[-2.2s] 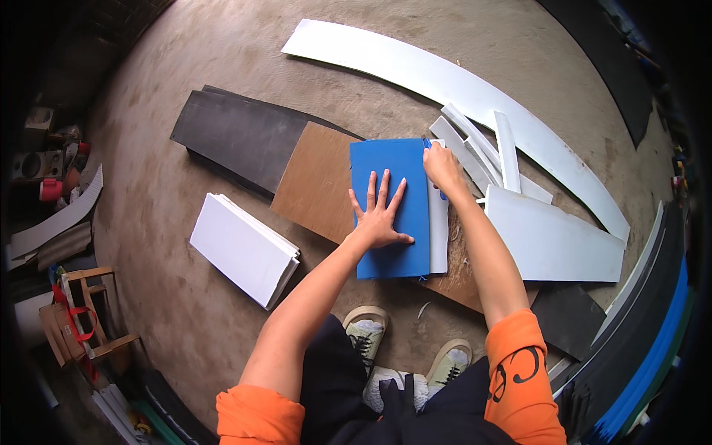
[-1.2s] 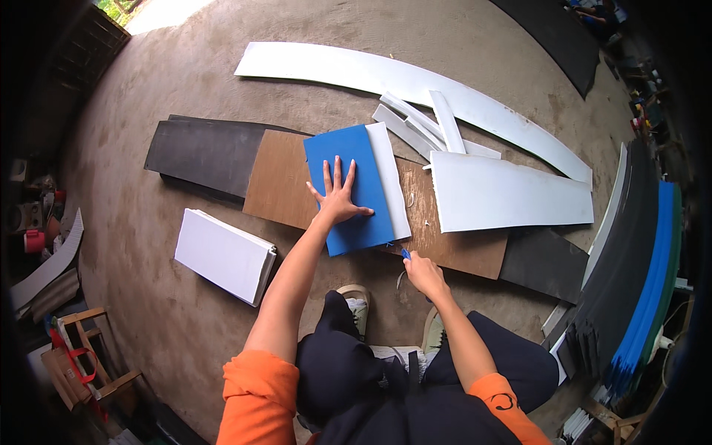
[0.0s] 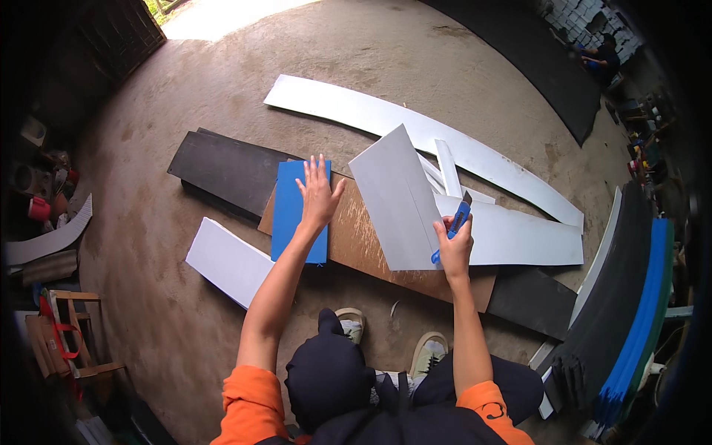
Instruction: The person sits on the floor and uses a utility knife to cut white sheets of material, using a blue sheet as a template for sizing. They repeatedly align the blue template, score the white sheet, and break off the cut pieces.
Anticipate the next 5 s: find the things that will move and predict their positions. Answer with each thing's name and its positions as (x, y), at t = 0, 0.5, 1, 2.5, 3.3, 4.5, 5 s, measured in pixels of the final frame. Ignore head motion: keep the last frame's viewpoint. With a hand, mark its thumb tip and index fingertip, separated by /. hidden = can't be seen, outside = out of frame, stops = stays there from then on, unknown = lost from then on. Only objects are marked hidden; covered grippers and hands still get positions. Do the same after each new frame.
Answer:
blue utility knife: (453, 227) (488, 265) (470, 279) (421, 230) (421, 244) (415, 249) (418, 243)
small white rectangular sheet: (397, 200) (416, 243) (401, 281) (379, 291) (390, 290) (388, 283) (383, 270)
left hand: (345, 182)/(319, 156) (391, 175)/(388, 153) (395, 216)/(397, 196) (402, 225)/(401, 214) (404, 231)/(401, 220) (416, 242)/(412, 226) (416, 229)/(408, 219)
right hand: (438, 223)/(453, 218) (484, 255)/(490, 254) (469, 277)/(462, 272) (420, 237)/(423, 245) (420, 255)/(424, 261) (410, 259)/(419, 255) (422, 259)/(426, 257)

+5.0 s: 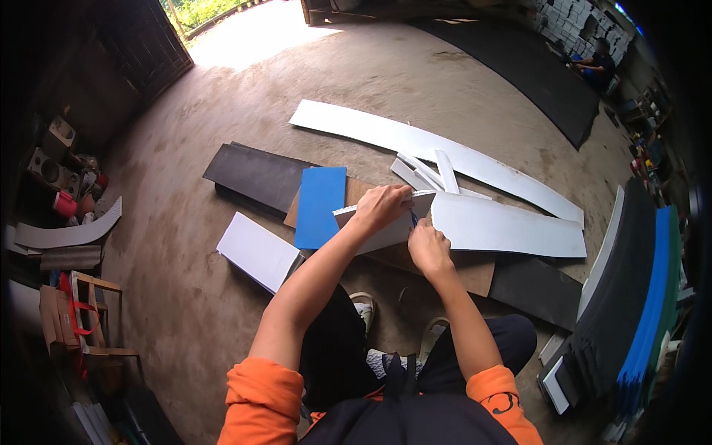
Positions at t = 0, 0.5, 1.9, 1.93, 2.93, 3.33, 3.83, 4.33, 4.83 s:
blue utility knife: (415, 220) (412, 246) (419, 260) (419, 260) (419, 260) (419, 260) (419, 260) (417, 248) (498, 260)
small white rectangular sheet: (382, 224) (382, 222) (374, 198) (375, 201) (277, 196) (255, 257) stops
left hand: (411, 205)/(404, 198) (410, 205)/(407, 201) (346, 167)/(342, 162) (351, 168)/(347, 163) (269, 241)/(257, 232) (273, 291)/(263, 288) (289, 284)/(270, 277) (323, 251)/(319, 239) (439, 227)/(424, 211)
right hand: (419, 231)/(423, 232) (407, 249)/(415, 247) (447, 206)/(458, 184) (450, 210)/(457, 192) (339, 211)/(338, 209) (294, 253)/(290, 251) (364, 257)/(359, 251) (423, 260)/(426, 244) (497, 263)/(500, 258)

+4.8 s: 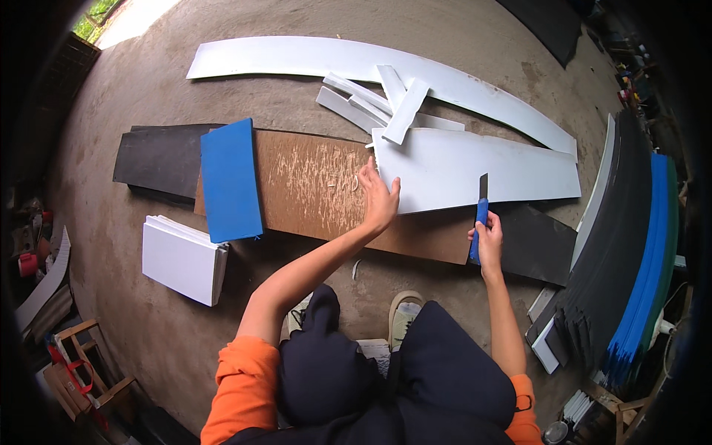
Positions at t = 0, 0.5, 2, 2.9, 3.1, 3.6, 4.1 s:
blue template sheet: (231, 180) (231, 180) (334, 190) (298, 125) (311, 129) (337, 196) (343, 199)
blue utility knife: (481, 220) (542, 210) (464, 202) stops
long wide white sheet: (482, 169) (466, 171) (424, 191) stops
left hand: (394, 177)/(370, 157) (347, 175)/(344, 160) (265, 201)/(261, 185) (311, 191)/(303, 181) (261, 196)/(271, 183) (269, 205)/(266, 186) (278, 212)/(275, 193)
right hand: (479, 222)/(483, 212) (537, 209)/(541, 199) (446, 199)/(458, 183) (325, 186)/(325, 179) (348, 178)/(348, 167) (400, 187)/(401, 181) (399, 210)/(417, 189)

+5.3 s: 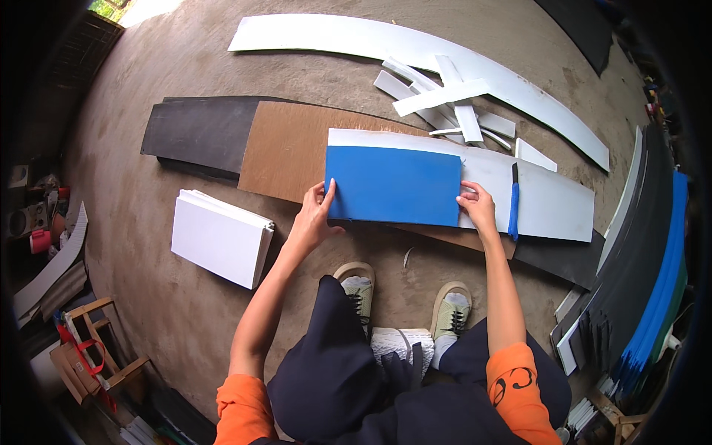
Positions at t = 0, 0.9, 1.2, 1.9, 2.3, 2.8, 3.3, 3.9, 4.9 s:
blue utility knife: (514, 204) (514, 204) (514, 204) (514, 204) (514, 204) (512, 193) (471, 203) (463, 185) (454, 253)
left hand: (338, 224)/(334, 179) (332, 221)/(332, 191) (331, 221)/(331, 193) (404, 236)/(412, 183) (442, 232)/(451, 183) (442, 217)/(438, 164) unknown
right hand: (457, 199)/(462, 185) (451, 197)/(454, 191) (451, 198)/(454, 191) (446, 198)/(451, 193) (448, 201)/(453, 197) (501, 203)/(513, 195) (468, 192)/(462, 201) (453, 174)/(459, 179) (446, 237)/(448, 242)

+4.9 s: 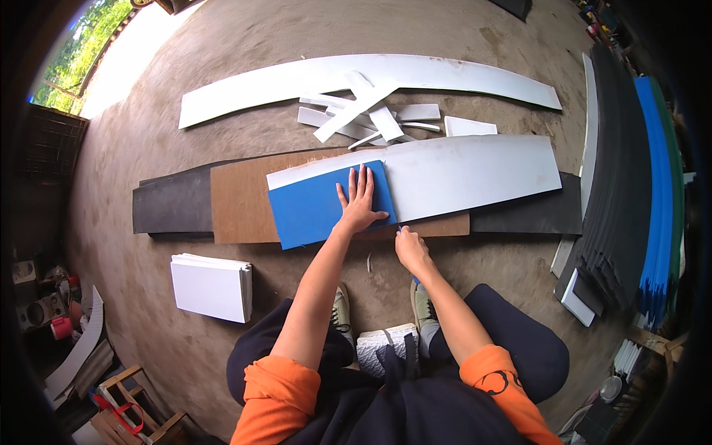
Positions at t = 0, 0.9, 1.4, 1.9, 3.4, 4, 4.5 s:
blue template sheet: (332, 205) (332, 205) (332, 205) (332, 205) (332, 194) (330, 189) (226, 184)
blue utility knife: (407, 245) (391, 182) (393, 191) (408, 248) (418, 186) (417, 185) (388, 170)
right hand: (398, 233)/(404, 236) (385, 174)/(391, 178) (385, 178)/(389, 183) (400, 233)/(404, 236) (410, 184)/(416, 188) (409, 183)/(415, 186) (381, 165)/(387, 169)

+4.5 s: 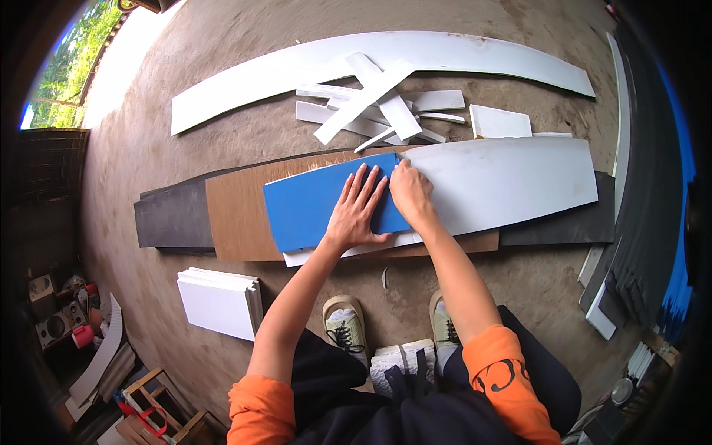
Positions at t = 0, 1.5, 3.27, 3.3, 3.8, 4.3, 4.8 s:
blue utility knife: (406, 178) (429, 256) (461, 200) (465, 200) (485, 186) (452, 235) (447, 228)
long wide white sheet: (442, 187) (442, 187) (433, 197) (435, 198) (442, 175) (451, 174) (451, 175)
right hand: (397, 169)/(405, 172) (417, 235)/(419, 238) (458, 188)/(464, 180) (463, 187)/(469, 177) (481, 184)/(479, 179) (448, 242)/(453, 241) (444, 235)/(451, 237)

